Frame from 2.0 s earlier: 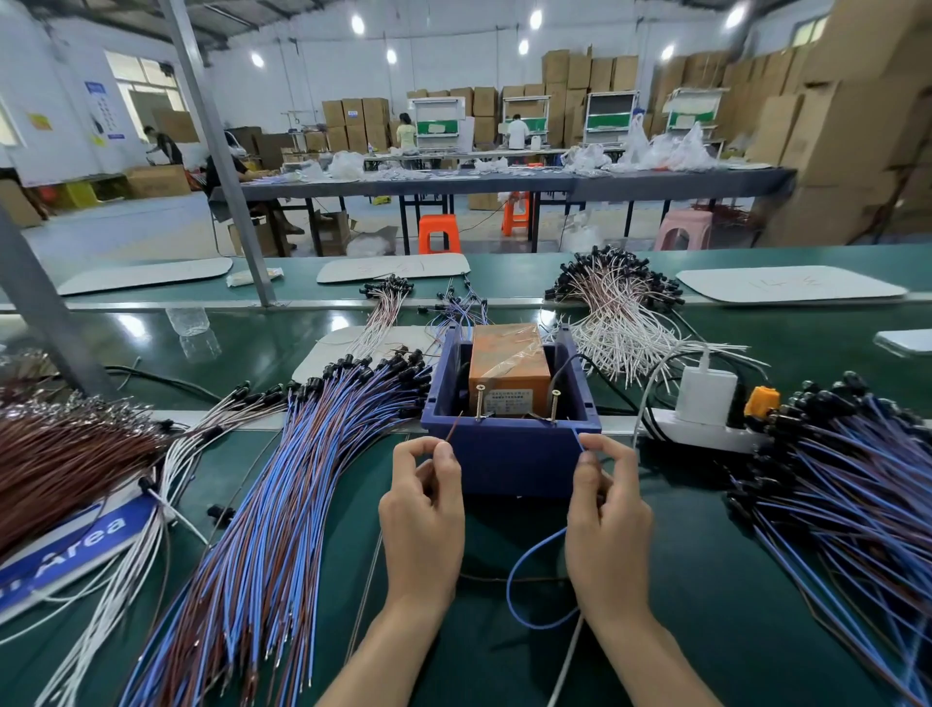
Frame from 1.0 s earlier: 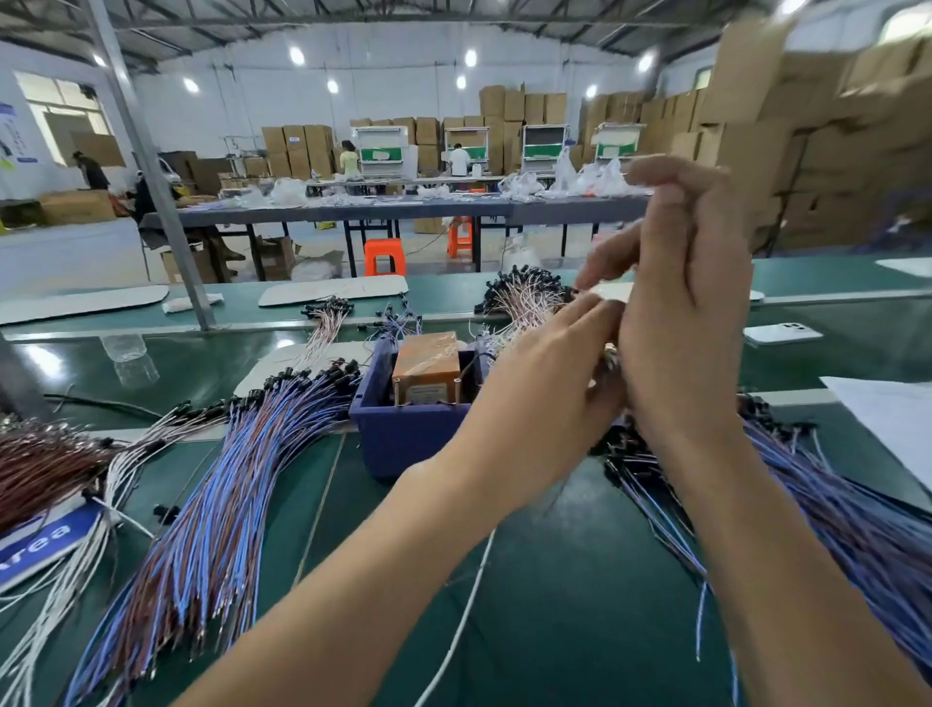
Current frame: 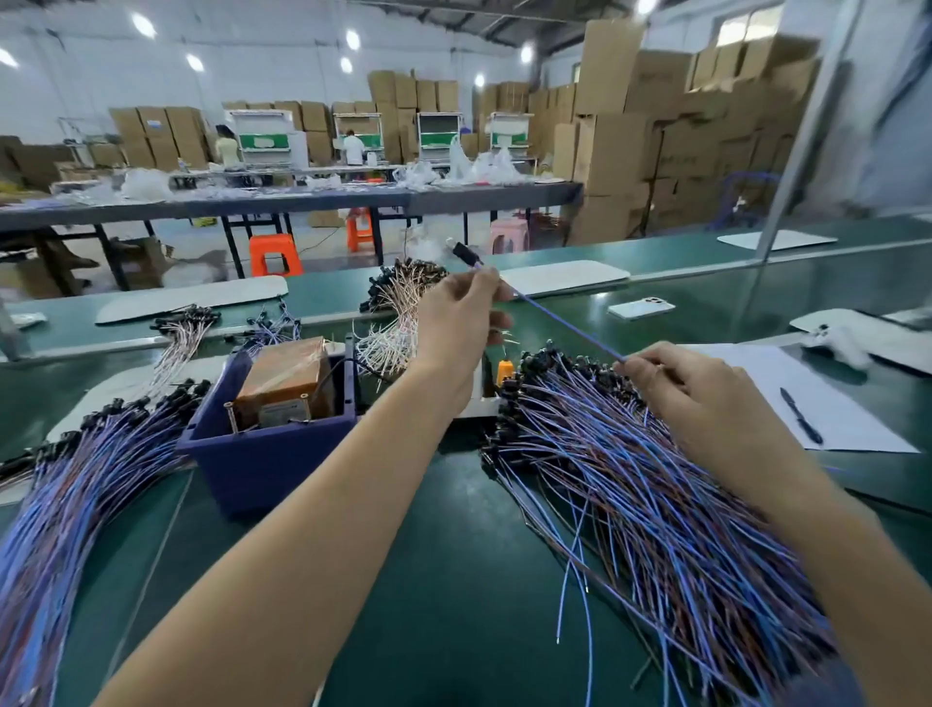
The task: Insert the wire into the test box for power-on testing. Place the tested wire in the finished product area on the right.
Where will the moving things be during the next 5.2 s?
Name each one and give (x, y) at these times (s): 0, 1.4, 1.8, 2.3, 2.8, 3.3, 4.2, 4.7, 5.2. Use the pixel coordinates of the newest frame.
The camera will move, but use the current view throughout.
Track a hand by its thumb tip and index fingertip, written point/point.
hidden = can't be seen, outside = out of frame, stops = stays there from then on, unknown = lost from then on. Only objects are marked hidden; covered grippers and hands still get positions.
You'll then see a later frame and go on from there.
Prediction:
blue and brown wire with black connector: hidden hidden hidden hidden hidden hidden outside outside (327, 431)
left hand: (487, 273)/(500, 287) outside/(10, 480) (35, 482)/(32, 508) outside/(14, 499) (1, 504)/(1, 515) (30, 466)/(12, 481) outside outside (318, 438)/(323, 438)
right hand: (629, 359)/(623, 383) (253, 522)/(238, 535) (276, 501)/(250, 516) (279, 501)/(252, 515) (278, 501)/(246, 510) (294, 486)/(259, 493) (293, 488)/(257, 497) (288, 481)/(253, 494) (364, 332)/(346, 335)

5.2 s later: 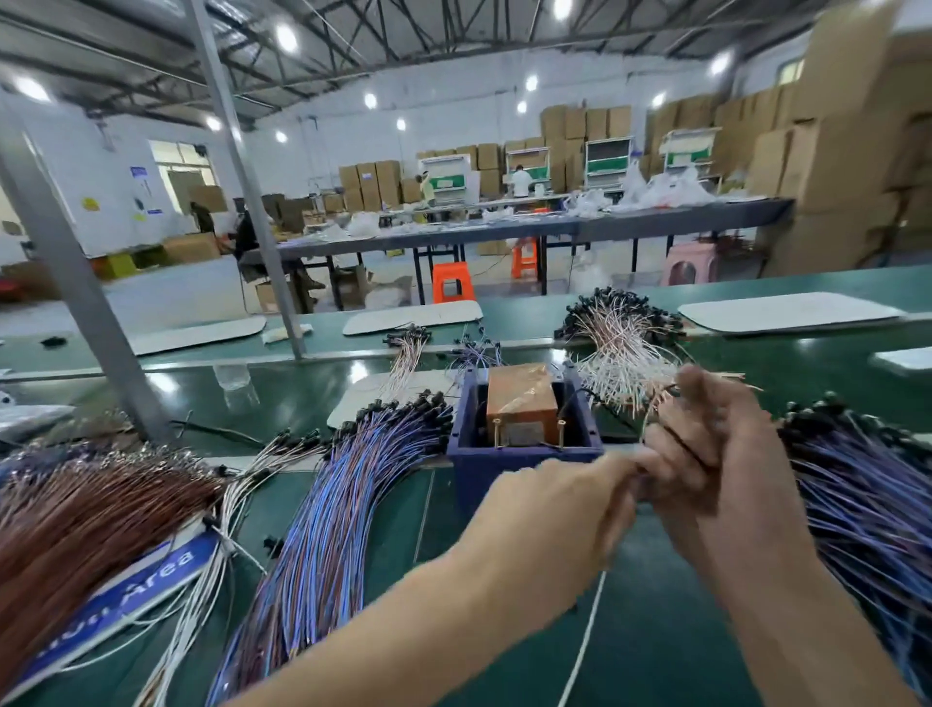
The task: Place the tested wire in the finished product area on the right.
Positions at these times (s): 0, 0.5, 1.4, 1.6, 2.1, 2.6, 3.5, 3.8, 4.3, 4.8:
blue and brown wire with black connector: (644, 469) (591, 573) (566, 573) (573, 586) (574, 603) (566, 645) (546, 576) stops
left hand: (638, 475)/(630, 474) (457, 466)/(472, 431) (536, 529)/(543, 493) (537, 533)/(550, 494) (560, 554)/(562, 544) (494, 525)/(509, 477) (493, 460)/(494, 449) stops
right hand: (685, 371)/(677, 374) (690, 507)/(654, 489) (562, 503)/(553, 459) (550, 519)/(539, 469) (550, 539)/(539, 473) (608, 496)/(594, 478) (582, 457)/(578, 456) stops

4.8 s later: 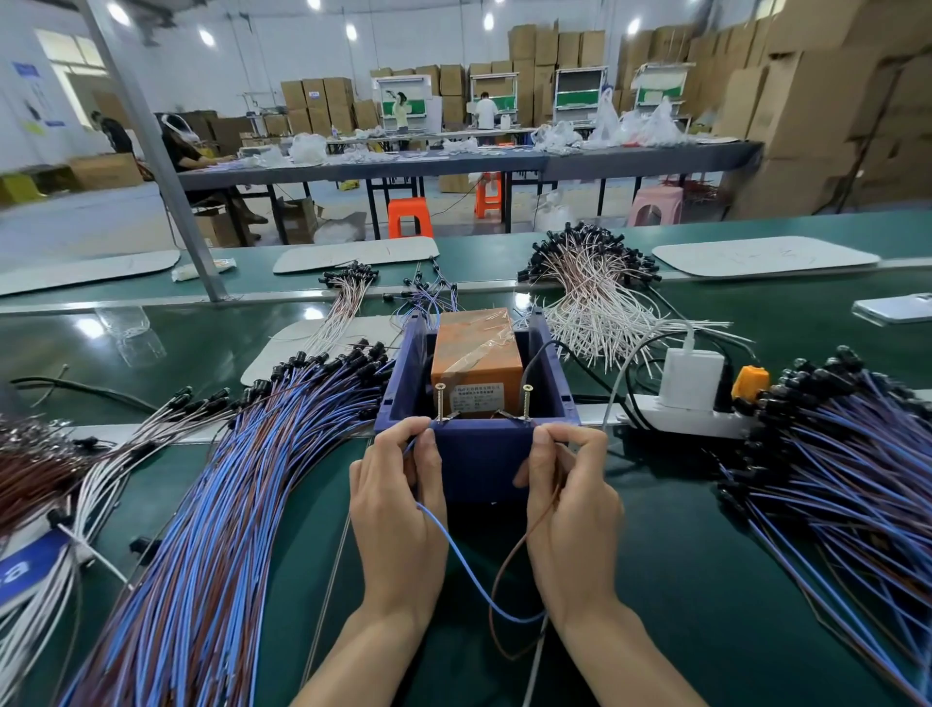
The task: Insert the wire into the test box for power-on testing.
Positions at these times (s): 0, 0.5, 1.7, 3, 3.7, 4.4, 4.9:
blue and brown wire with black connector: (491, 603) (492, 604) (492, 602) (584, 619) outside outside hidden
left hand: (428, 439)/(433, 428) (429, 439)/(433, 426) (429, 439)/(433, 429) (517, 511)/(511, 481) outside (906, 449)/(896, 454) (552, 555)/(531, 584)
right hand: (539, 440)/(539, 443) (540, 438)/(540, 442) (543, 437)/(542, 442) (697, 481)/(704, 454) outside outside (625, 513)/(601, 491)

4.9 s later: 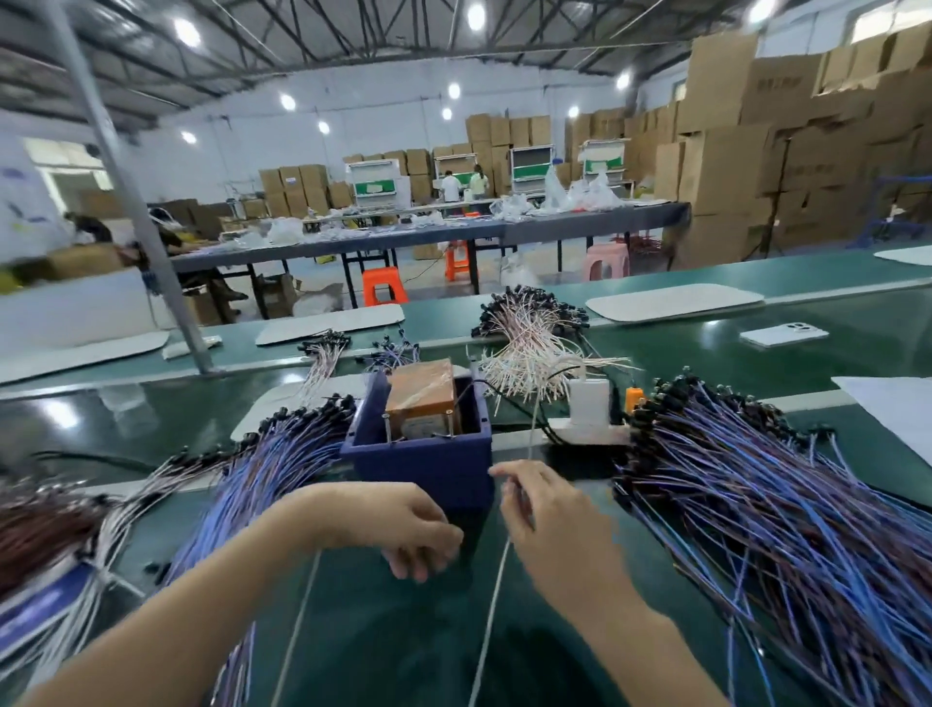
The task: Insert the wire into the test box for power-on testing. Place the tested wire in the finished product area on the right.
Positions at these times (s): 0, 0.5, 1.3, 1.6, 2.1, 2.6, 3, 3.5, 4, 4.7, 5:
blue and brown wire with black connector: hidden hidden hidden hidden (160, 303) (484, 485) (505, 512) (511, 613) (440, 604) (423, 586) (414, 596)
left hand: (460, 530)/(449, 557) (220, 478)/(217, 489) (231, 444)/(229, 451) (264, 440)/(263, 450) (157, 329)/(182, 330) (462, 514)/(465, 506) (423, 559)/(427, 547) (449, 530)/(466, 514) (442, 530)/(446, 522) (335, 489)/(335, 447) unknown
right hand: (502, 488)/(487, 476) (383, 518)/(369, 522) (394, 516)/(376, 521) (397, 514)/(380, 519) (398, 498)/(392, 478) (478, 430)/(487, 463) (612, 464)/(612, 425) (442, 502)/(434, 460) (440, 532)/(424, 470) (472, 470)/(468, 460) unknown

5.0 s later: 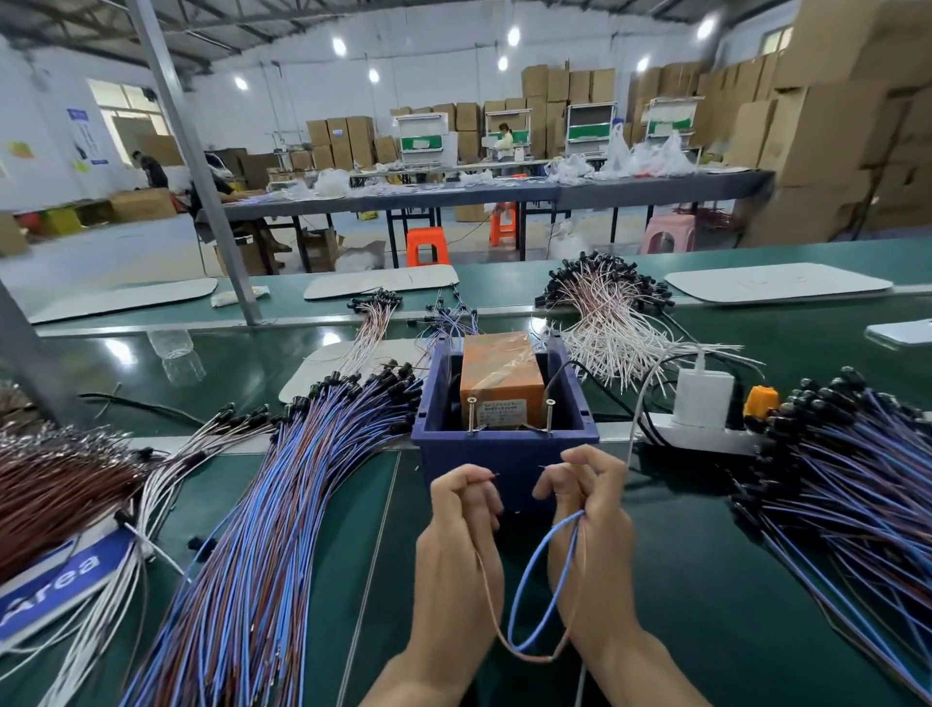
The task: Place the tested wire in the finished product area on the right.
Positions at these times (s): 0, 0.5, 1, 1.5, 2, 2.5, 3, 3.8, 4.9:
blue and brown wire with black connector: (520, 636) (497, 650) (493, 667) (521, 602) (518, 604) (518, 608) (514, 609) (520, 622) (573, 646)

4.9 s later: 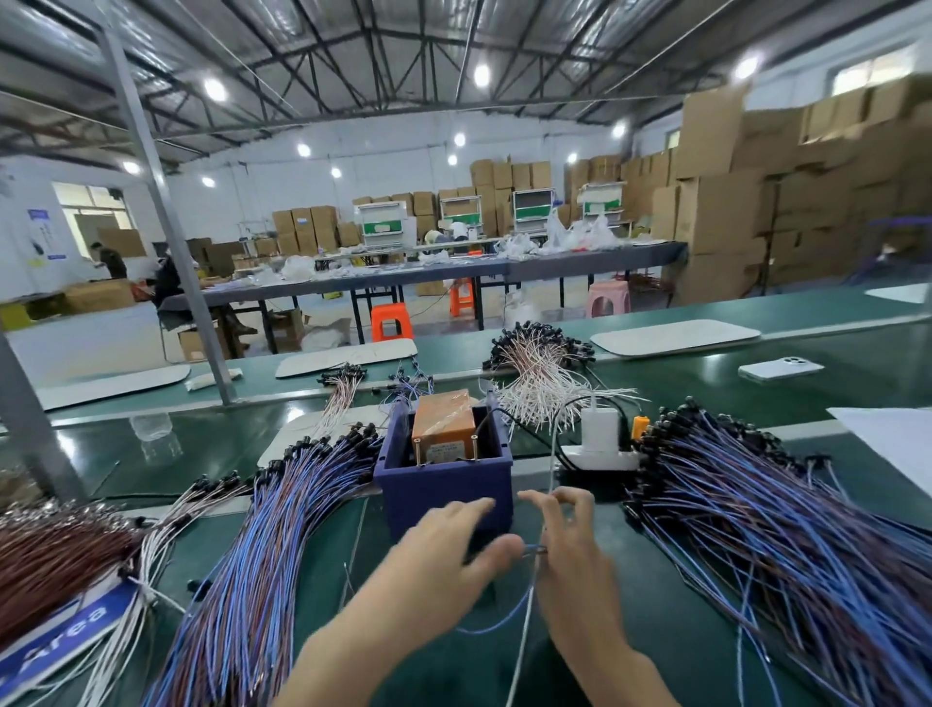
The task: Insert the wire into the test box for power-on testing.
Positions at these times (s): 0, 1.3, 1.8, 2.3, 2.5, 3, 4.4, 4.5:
blue and brown wire with black connector: (502, 615) (730, 392) hidden hidden hidden hidden hidden hidden
left hand: (518, 538)/(497, 490) (693, 360)/(690, 362) (620, 526)/(628, 539) (326, 503)/(313, 525) (256, 478)/(252, 493) (240, 497)/(242, 514) (460, 535)/(468, 526) (444, 541)/(454, 514)
right hand: (539, 567)/(516, 503) (813, 436)/(800, 441) (631, 495)/(617, 476) (450, 527)/(433, 528) (447, 533)/(433, 535) (447, 532)/(436, 535) (621, 473)/(587, 467) (600, 463)/(569, 467)

